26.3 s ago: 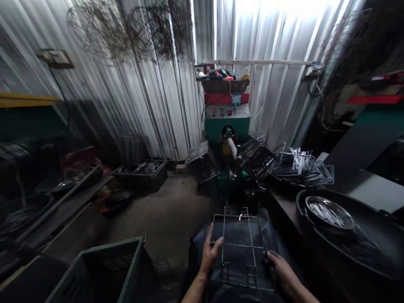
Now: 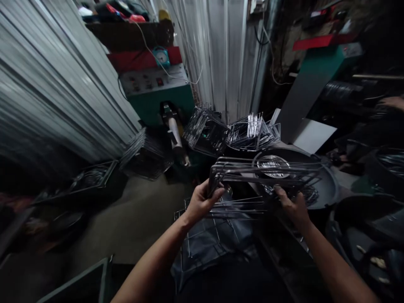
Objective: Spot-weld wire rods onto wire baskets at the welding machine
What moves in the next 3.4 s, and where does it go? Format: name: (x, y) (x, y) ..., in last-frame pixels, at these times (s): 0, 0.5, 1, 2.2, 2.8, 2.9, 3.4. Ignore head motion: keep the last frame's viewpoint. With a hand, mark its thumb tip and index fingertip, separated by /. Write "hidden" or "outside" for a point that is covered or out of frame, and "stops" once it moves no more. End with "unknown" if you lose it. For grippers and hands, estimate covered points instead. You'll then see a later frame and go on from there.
bundle of bent wire rods: (262, 183) (247, 181) (264, 169) (265, 204) (251, 201) (251, 201) (248, 203)
left hand: (224, 191)/(221, 189) (230, 191)/(225, 191) (277, 193)/(270, 178) (271, 217)/(270, 208) (255, 212)/(252, 198) (248, 206)/(246, 197) (235, 196)/(231, 195)

